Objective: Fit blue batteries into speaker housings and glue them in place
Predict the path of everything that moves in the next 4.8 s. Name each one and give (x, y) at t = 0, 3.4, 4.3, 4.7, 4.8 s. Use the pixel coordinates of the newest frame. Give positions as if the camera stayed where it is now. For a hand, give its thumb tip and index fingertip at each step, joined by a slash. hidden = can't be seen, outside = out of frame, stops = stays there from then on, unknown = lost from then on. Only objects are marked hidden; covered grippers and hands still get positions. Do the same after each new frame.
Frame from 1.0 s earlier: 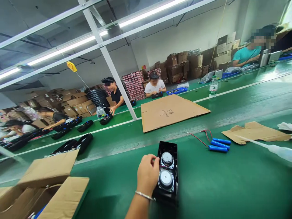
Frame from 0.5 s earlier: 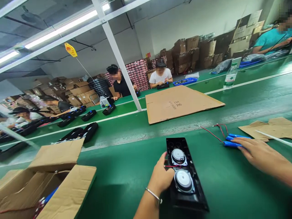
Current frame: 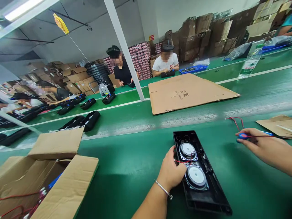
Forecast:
black speaker housing: (196, 170) (201, 176) stops
blue battery with wires: (245, 137) (180, 138) hidden hidden hidden
translucent glue squeeze bottle: hidden (246, 136) (191, 133) stops
left hand: (187, 161)/(178, 145) (192, 167)/(187, 148) (189, 167)/(181, 143) (190, 168)/(184, 143) (191, 167)/(185, 143)
right hand: (237, 140)/(237, 136) (238, 145)/(235, 126) (187, 138)/(183, 124) (185, 136)/(182, 124) (185, 136)/(182, 124)

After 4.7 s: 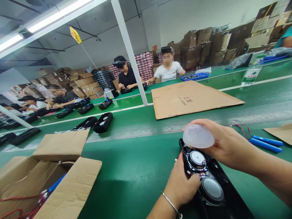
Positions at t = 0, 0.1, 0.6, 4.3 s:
black speaker housing: (210, 182) (210, 182) (209, 181) (201, 176)
translucent glue squeeze bottle: (198, 136) (198, 136) (195, 136) outside
left hand: (198, 175)/(190, 148) (199, 174)/(192, 149) (198, 175)/(190, 151) (175, 151)/(178, 153)
right hand: (194, 140)/(190, 128) (194, 140)/(190, 127) (193, 139)/(188, 127) outside/(222, 210)

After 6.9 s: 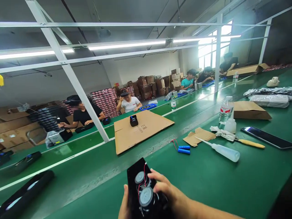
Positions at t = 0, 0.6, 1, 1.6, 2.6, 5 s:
black speaker housing: (145, 192) (146, 199) (148, 196) (151, 209) (152, 211) (154, 212)
blue battery with wires: (183, 151) (181, 151) (181, 153) (142, 168) (138, 176) (120, 180)
translucent glue squeeze bottle: (225, 151) (225, 151) (225, 151) (225, 151) hidden (135, 173)
left hand: (133, 183)/(137, 176) (137, 198)/(129, 181) (138, 199)/(132, 181) (143, 201)/(136, 182) (144, 197)/(136, 182) (147, 199)/(136, 183)
right hand: (159, 213)/(155, 190) (181, 154)/(179, 150) (182, 153)/(183, 152) (144, 168)/(142, 162) (140, 174)/(137, 175) (137, 180)/(136, 162)

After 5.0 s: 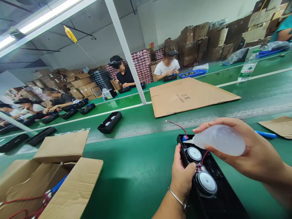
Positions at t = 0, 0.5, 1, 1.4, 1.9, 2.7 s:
translucent glue squeeze bottle: (219, 140) (205, 136) (204, 137) (205, 140) (208, 141) (211, 137)
left hand: (198, 164)/(180, 145) (197, 164)/(180, 145) (197, 165)/(180, 145) (196, 164)/(180, 145) (194, 162)/(179, 145) (189, 161)/(177, 146)
right hand: (208, 148)/(209, 126) (198, 144)/(196, 126) (197, 144)/(195, 127) (199, 145)/(196, 128) (201, 146)/(198, 130) (202, 143)/(202, 127)

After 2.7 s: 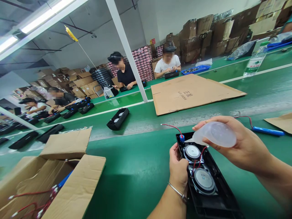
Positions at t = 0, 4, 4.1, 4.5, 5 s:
black speaker housing: (203, 175) (178, 87) stops
black speaker housing: hidden (203, 158) (203, 159) (202, 173) (202, 173)
blue battery with wires: (268, 131) (268, 131) (268, 131) (260, 126) (184, 136)
left hand: (191, 158)/(179, 143) (167, 144)/(162, 137) (170, 145)/(164, 138) (189, 160)/(174, 139) (191, 160)/(176, 139)
right hand: (205, 141)/(205, 124) (248, 180)/(226, 174) (248, 187)/(225, 180) (252, 126)/(246, 128) (187, 135)/(186, 132)

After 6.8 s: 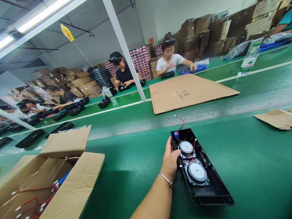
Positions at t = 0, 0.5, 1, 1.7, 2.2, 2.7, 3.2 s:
translucent glue squeeze bottle: hidden hidden (209, 131) (154, 139) (148, 142) (150, 142) (157, 142)

